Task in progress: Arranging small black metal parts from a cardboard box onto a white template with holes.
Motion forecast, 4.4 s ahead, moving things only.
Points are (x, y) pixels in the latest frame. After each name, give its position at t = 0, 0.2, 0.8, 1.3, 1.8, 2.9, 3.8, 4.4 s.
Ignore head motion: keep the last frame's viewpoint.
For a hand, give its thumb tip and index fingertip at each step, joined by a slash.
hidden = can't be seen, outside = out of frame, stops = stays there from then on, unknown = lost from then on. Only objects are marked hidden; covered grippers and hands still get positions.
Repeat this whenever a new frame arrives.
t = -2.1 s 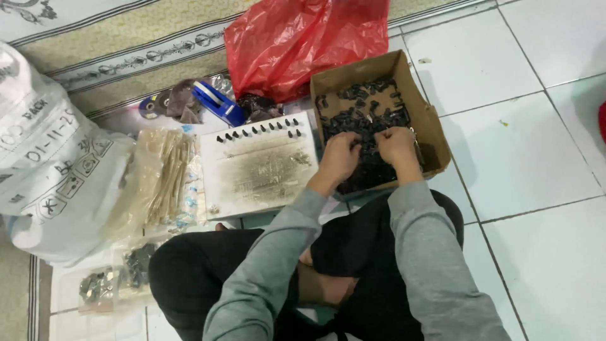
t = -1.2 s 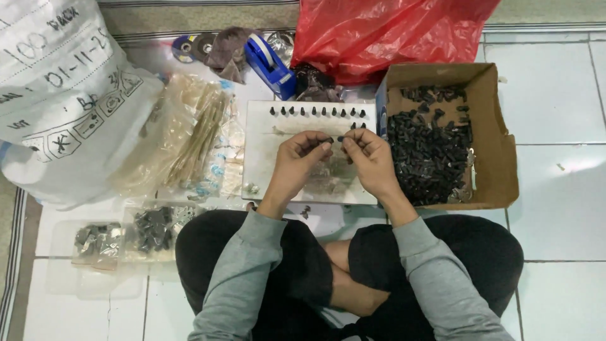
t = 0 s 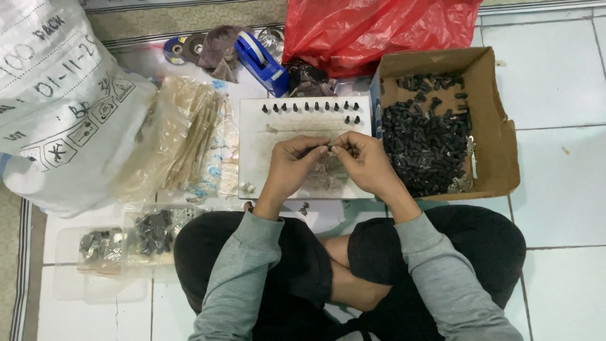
small black metal part: (329, 147) (333, 147) (334, 139) (337, 136) (338, 116) stops
left hand: (326, 150)/(327, 142) (328, 150)/(330, 142) (327, 142)/(329, 134) (335, 142)/(337, 132) (337, 122)/(337, 114) (337, 126)/(336, 116) (370, 170)/(371, 162) (456, 151)/(460, 143)
right hand: (338, 151)/(335, 153) (341, 148)/(335, 151) (336, 146)/(337, 142) (343, 147)/(341, 139) (346, 156)/(350, 129) (342, 157)/(345, 126) (373, 185)/(373, 165) (447, 142)/(446, 147)

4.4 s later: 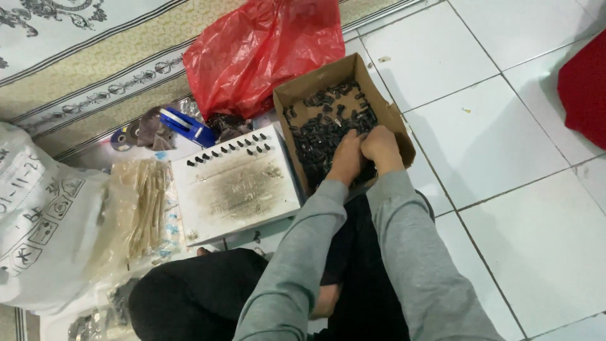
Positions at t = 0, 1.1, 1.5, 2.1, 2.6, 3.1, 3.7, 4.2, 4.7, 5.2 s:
small black metal part: hidden hidden hidden (301, 158) (255, 176) (248, 179) (251, 184) (254, 184) (247, 177) (245, 160)
left hand: (366, 147)/(368, 140) (357, 145)/(357, 145) (350, 151)/(354, 155) (239, 193)/(240, 186) (232, 184)/(236, 177) (236, 185)/(239, 178) (242, 187)/(242, 180) (244, 188)/(245, 182) (244, 183)/(244, 175) (244, 164)/(241, 158)
right hand: (370, 140)/(373, 144) (368, 141)/(375, 145) (370, 146)/(378, 148) (302, 159)/(301, 160) (256, 177)/(254, 177) (253, 177)/(252, 180) (255, 186)/(255, 187) (256, 187)/(258, 186) (256, 182)/(257, 180) (264, 188)/(259, 166)

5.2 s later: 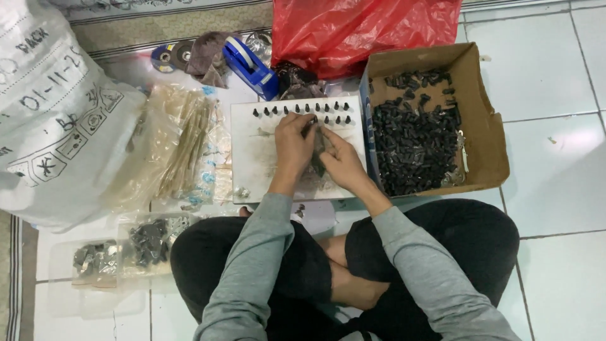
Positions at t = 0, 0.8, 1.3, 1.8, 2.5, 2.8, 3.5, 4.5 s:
left hand: (315, 125)/(314, 117) (318, 129)/(314, 121) (326, 175)/(328, 165) (432, 165)/(433, 155) (436, 147)/(438, 147) (420, 149)/(423, 145) (409, 155)/(408, 158) (312, 140)/(316, 133)
right hand: (326, 157)/(323, 131) (324, 160)/(324, 131) (332, 192)/(329, 163) (435, 164)/(435, 155) (450, 145)/(445, 148) (436, 146)/(434, 152) (424, 150)/(426, 157) (340, 143)/(336, 146)

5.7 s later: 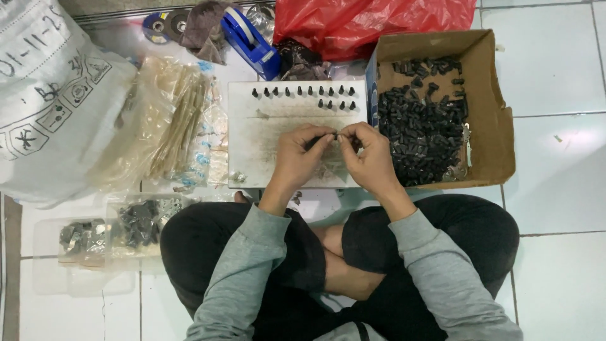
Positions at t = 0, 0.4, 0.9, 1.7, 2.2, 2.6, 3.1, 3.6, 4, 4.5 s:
small black metal part: (335, 135) (335, 131) (332, 135) (306, 103) stops
left hand: (331, 136)/(334, 131) (330, 134)/(334, 127) (331, 141)/(334, 128) (308, 110)/(308, 100) (308, 111)/(305, 100) (314, 144)/(312, 137) (393, 167)/(395, 159) (421, 132)/(419, 126) (423, 132)/(417, 130) (431, 130)/(434, 126)
right hand: (342, 136)/(339, 139) (335, 136)/(335, 136) (337, 137)/(335, 136) (319, 149)/(317, 117) (318, 150)/(315, 123) (318, 161)/(314, 140) (411, 156)/(406, 138) (448, 138)/(445, 129) (453, 130)/(450, 125) (440, 125)/(440, 123)

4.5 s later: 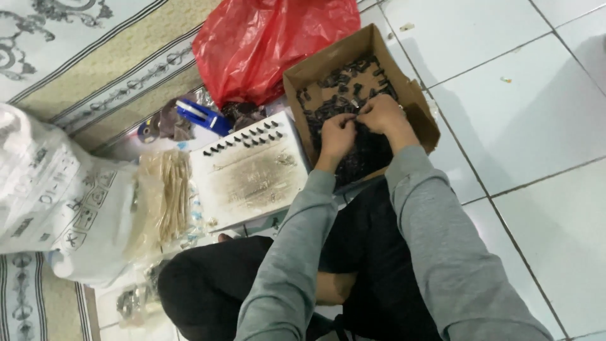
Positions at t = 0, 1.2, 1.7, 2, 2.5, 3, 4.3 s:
small black metal part: hidden (335, 115) (258, 162) (253, 165) (247, 171) (248, 173) (248, 168)
left hand: (349, 123)/(354, 118) (286, 149)/(288, 141) (230, 181)/(236, 176) (232, 176)/(238, 171) (232, 177)/(237, 171) (236, 179)/(241, 172) (234, 175)/(240, 170)
right hand: (359, 115)/(364, 112) (334, 120)/(337, 113) (254, 169)/(254, 162) (249, 170)/(249, 164) (248, 173)/(247, 167) (249, 178)/(248, 172) (245, 175)/(245, 168)

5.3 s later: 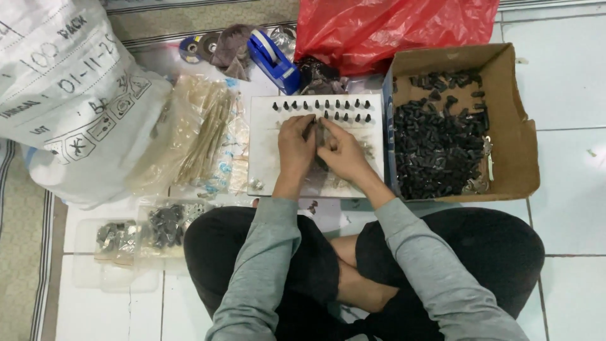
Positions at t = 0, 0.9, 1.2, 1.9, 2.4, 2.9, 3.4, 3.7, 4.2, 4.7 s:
small black metal part: (314, 119) (314, 114) (314, 116) (325, 129) stops
left hand: (315, 127)/(315, 117) (317, 121)/(314, 109) (318, 123)/(313, 109) (357, 182)/(356, 171) (450, 171)/(452, 162) (457, 156)/(465, 142) (451, 159)/(453, 157) (445, 160)/(448, 153) (444, 174)/(445, 173) (459, 163)/(461, 155)
right hand: (323, 151)/(324, 123) (323, 155)/(323, 124) (324, 154)/(324, 124) (358, 201)/(353, 174) (464, 175)/(459, 163) (463, 153)/(457, 160) (473, 161)/(465, 166) (467, 155)/(461, 159) (448, 163)/(447, 167) (466, 155)/(461, 157)

